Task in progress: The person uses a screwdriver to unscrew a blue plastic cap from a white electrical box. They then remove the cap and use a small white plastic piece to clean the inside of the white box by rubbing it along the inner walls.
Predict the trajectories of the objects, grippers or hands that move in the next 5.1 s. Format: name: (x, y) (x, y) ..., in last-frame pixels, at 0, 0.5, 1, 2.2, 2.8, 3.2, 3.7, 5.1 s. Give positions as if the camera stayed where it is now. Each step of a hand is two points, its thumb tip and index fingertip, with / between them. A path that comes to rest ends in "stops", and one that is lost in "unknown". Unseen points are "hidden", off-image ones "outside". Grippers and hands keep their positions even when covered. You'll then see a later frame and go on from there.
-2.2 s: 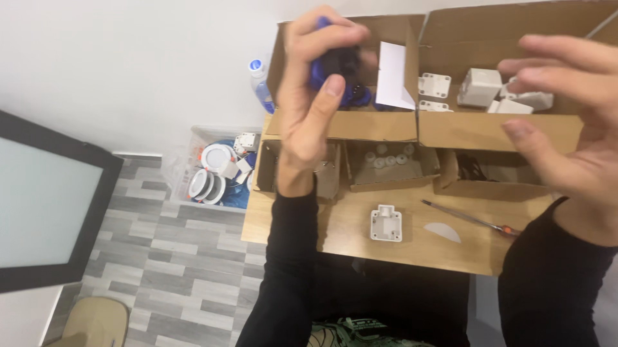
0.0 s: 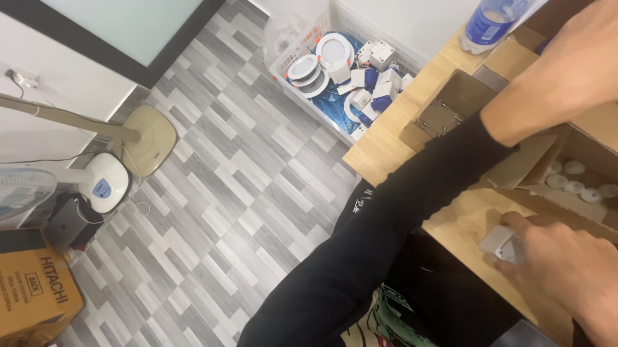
white electrical box: (504, 245) outside outside outside (547, 260) (540, 256) (524, 253) (524, 244)
thin white plastic piece: (566, 293) (566, 293) (566, 293) (566, 293) (558, 288) (546, 333) (545, 291) (540, 272)

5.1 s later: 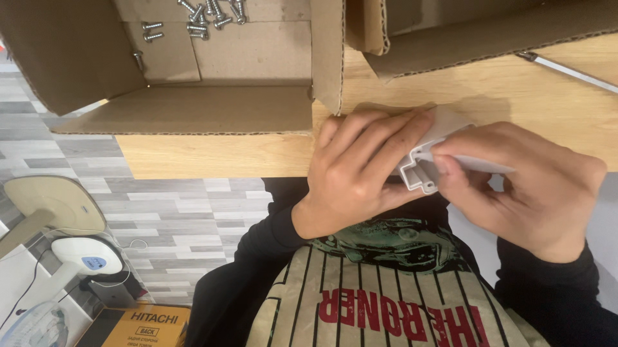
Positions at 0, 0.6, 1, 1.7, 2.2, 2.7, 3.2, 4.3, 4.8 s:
thin white plastic piece: (473, 163) (473, 162) (473, 162) (473, 168) (478, 167) (474, 169) (494, 180) (483, 167) (484, 167)
left hand: (447, 176)/(426, 119) (446, 173)/(425, 120) (445, 173)/(425, 119) (449, 177)/(425, 119) (449, 175)/(426, 119) (446, 169)/(422, 119) (458, 180)/(419, 121) (454, 162)/(415, 123) (455, 163)/(416, 124)
right hand: (439, 147)/(437, 149) (441, 143)/(438, 150) (439, 143)/(435, 152) (441, 147)/(441, 151) (443, 148)/(443, 150) (443, 147)/(440, 154) (457, 179)/(480, 192) (443, 151)/(449, 149) (444, 151)/(449, 151)

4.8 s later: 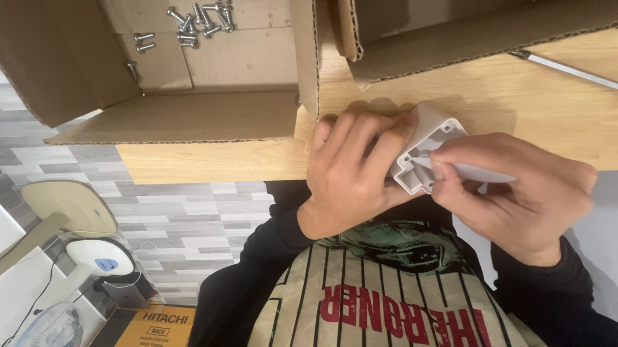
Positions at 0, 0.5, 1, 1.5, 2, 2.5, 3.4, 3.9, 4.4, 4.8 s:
thin white plastic piece: (468, 171) (467, 170) (468, 167) (487, 172) (492, 173) (486, 172) (482, 173) (481, 171) (475, 174) (473, 175)
left hand: (443, 165)/(405, 126) (440, 160)/(405, 125) (437, 155)/(405, 125) (448, 175)/(419, 119) (450, 182)/(433, 112) (448, 182)/(432, 112) (449, 183)/(428, 114) (448, 185)/(428, 115) (448, 178)/(428, 116) (446, 177)/(428, 116)
right hand: (433, 153)/(438, 153) (431, 154)/(432, 153) (431, 152)/(434, 148) (449, 170)/(444, 166) (449, 144)/(447, 150) (459, 123)/(444, 143) (452, 132)/(443, 145) (453, 129)/(441, 145) (444, 134)/(437, 147) (440, 137)/(435, 152)

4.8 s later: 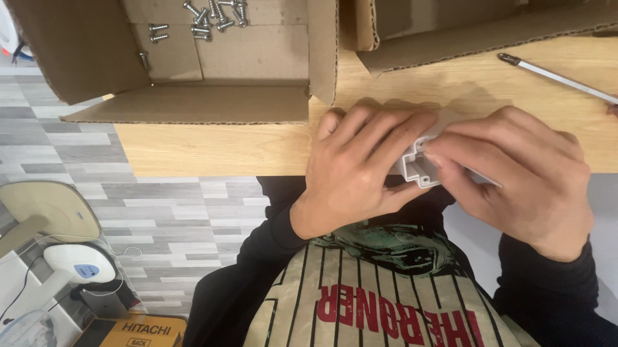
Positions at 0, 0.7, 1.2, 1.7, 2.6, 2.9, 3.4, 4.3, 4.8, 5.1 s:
white electrical box: (427, 154) (425, 158) (440, 143) (440, 143) (440, 143) (440, 143) (440, 143) (440, 143) (440, 149) (531, 330)
thin white plastic piece: (471, 172) (470, 167) (595, 119) (583, 110) (582, 110) (578, 111) (574, 111) (567, 109) (578, 118) (578, 122)
left hand: (447, 171)/(430, 114) (450, 181)/(437, 116) (291, 193)/(288, 187) (268, 164)/(275, 157) (271, 188)/(280, 177) (279, 181)/(275, 168) (273, 156)/(276, 156) (300, 216)/(295, 201) (441, 194)/(473, 122) (446, 291)/(520, 313)
right hand: (440, 135)/(435, 149) (432, 154)/(436, 145) (561, 98)/(560, 96) (546, 86)/(546, 94) (545, 83)/(546, 92) (539, 86)/(541, 95) (537, 88)/(539, 97) (536, 86)/(544, 88) (547, 99)/(549, 99) (543, 107)/(547, 106)

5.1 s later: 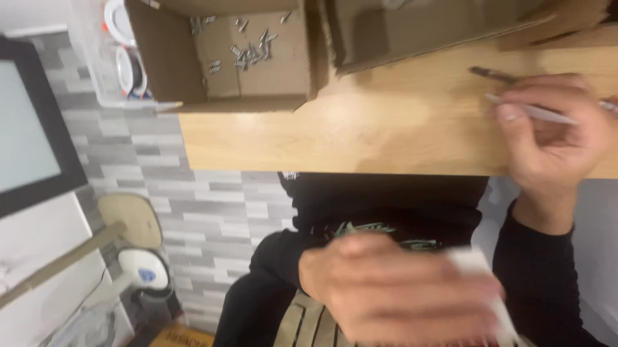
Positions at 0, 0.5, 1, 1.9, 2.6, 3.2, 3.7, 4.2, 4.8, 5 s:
white electrical box: (478, 284) (426, 155) (424, 153) stops
thin white plastic piece: (533, 111) (531, 139) (492, 151) (464, 143) (460, 139) (460, 143) (460, 141) (460, 142) (464, 135) (464, 136)
left hand: (395, 240)/(461, 262) (437, 173)/(421, 125) (456, 177)/(418, 107) (441, 170)/(416, 105) (443, 173)/(417, 106) (441, 169)/(416, 107) stops
right hand: (499, 100)/(506, 100) (497, 133)/(501, 126) (458, 137)/(468, 131) (440, 123)/(438, 126) (438, 119)/(434, 123) (438, 124)/(432, 128) (439, 124)/(434, 125) (443, 124)/(436, 128) (437, 121)/(435, 123) (439, 119)/(438, 123)

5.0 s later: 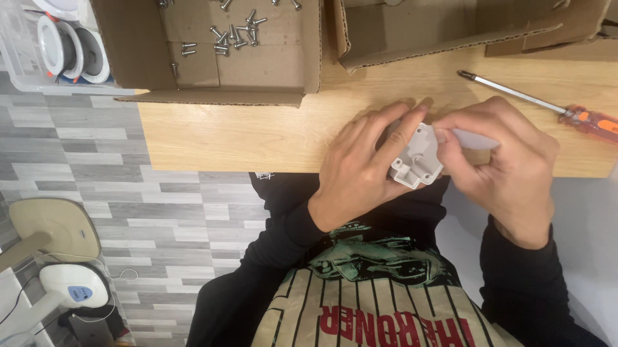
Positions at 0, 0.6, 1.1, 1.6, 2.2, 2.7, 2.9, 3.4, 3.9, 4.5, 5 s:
white electrical box: (417, 156) (417, 157) (416, 157) (417, 158) (420, 158) (423, 158) (424, 160) (433, 172) stops
thin white plastic piece: (467, 139) (469, 142) (466, 146) (464, 141) (464, 140) (520, 141) (515, 153) (499, 169) (485, 168) (483, 162) (481, 162)
left hand: (441, 169)/(424, 107) (442, 171)/(424, 107) (442, 171)/(424, 106) (442, 169)/(424, 108) (442, 167)/(425, 107) (448, 188)/(421, 111) (444, 206)/(431, 108) (449, 216)/(434, 119) (455, 217)/(436, 122) (457, 211)/(436, 124) (455, 210)/(438, 121)
right hand: (443, 121)/(441, 125) (444, 124)/(442, 128) (444, 125)/(439, 130) (435, 125)/(436, 124) (446, 125)/(432, 124) (489, 130)/(496, 124) (484, 145)/(490, 135) (463, 158)/(474, 150) (453, 151)/(458, 146) (449, 151)/(455, 144) (449, 151)/(452, 144)

